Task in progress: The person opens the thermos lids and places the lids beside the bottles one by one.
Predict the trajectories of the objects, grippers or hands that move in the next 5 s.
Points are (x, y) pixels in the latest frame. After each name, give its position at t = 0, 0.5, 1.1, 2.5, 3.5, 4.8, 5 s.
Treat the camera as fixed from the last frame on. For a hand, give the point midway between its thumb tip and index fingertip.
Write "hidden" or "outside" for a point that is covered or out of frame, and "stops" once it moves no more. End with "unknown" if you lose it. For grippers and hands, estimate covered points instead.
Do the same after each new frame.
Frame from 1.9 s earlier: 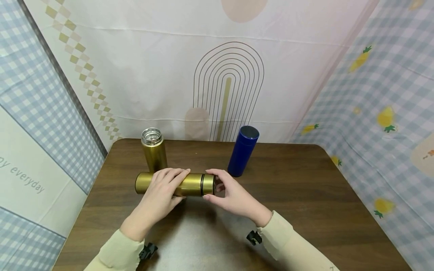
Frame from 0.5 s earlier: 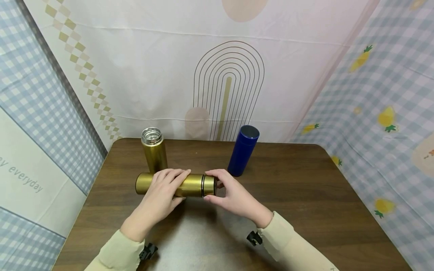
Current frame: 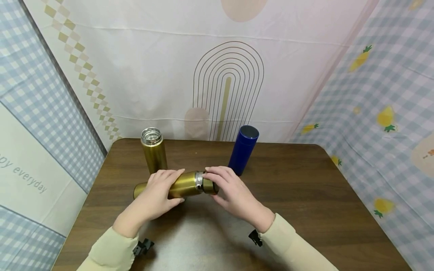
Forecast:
gold thermos bottle: (170, 187) (173, 174) (184, 163) (191, 153) stops
gold thermos lid: (210, 184) (221, 177) (220, 179) (207, 184) (204, 187) (207, 192) (207, 192)
left hand: (186, 184) (181, 173) (192, 161) (195, 146) (194, 148) (206, 164) (216, 165)
right hand: (209, 184) (218, 175) (217, 175) (206, 181) (205, 184) (242, 172) (251, 165)

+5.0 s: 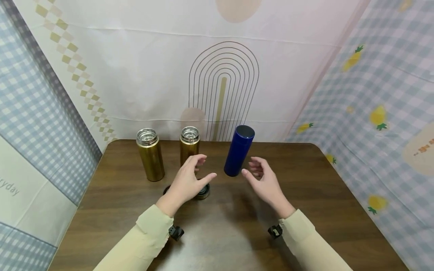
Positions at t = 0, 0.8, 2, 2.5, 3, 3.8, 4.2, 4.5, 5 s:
blue thermos bottle: (237, 155) (237, 154) (230, 165) (212, 178) (192, 188) (188, 190) (187, 190) (187, 192) (187, 198)
blue thermos lid: (244, 134) (244, 134) (245, 148) (233, 162) (228, 182) (225, 183) (226, 185) (226, 187) (223, 192)
left hand: (213, 165) (234, 154) (232, 166) (216, 179) (205, 186) (200, 188) (199, 190) (200, 191) (198, 198)
right hand: (247, 164) (249, 134) (246, 146) (238, 163) (227, 174) (223, 179) (223, 182) (223, 184) (219, 192)

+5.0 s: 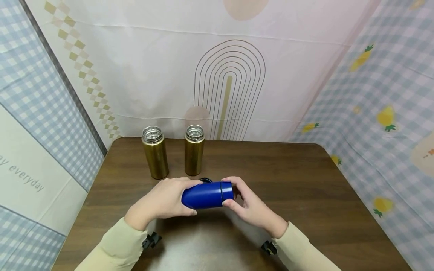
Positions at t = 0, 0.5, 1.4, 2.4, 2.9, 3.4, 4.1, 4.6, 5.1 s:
blue thermos bottle: (192, 197) (190, 190) (188, 188) (186, 185) (185, 183) (185, 183) (185, 184) (186, 186) (185, 183)
left hand: (202, 197) (203, 191) (200, 188) (199, 186) (198, 184) (197, 184) (198, 185) (198, 186) (196, 183)
right hand: (224, 192) (226, 189) (226, 187) (226, 184) (225, 185) (225, 183) (224, 190) (223, 186) (221, 190)

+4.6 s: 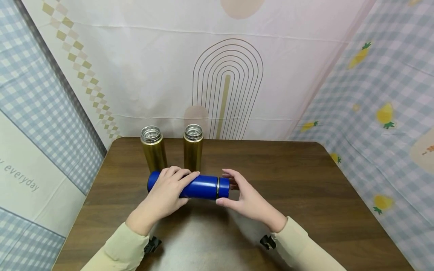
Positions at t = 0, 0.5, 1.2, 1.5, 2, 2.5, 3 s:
blue thermos bottle: (184, 185) (184, 182) (189, 175) (203, 170) (222, 157) (229, 152) (229, 151)
blue thermos lid: (224, 188) (225, 188) (232, 183) (237, 182) (244, 181) (242, 181) (240, 183)
left hand: (197, 185) (195, 182) (195, 174) (207, 170) (227, 157) (230, 148) (230, 147)
right hand: (221, 185) (220, 188) (229, 182) (234, 181) (243, 178) (241, 179) (240, 182)

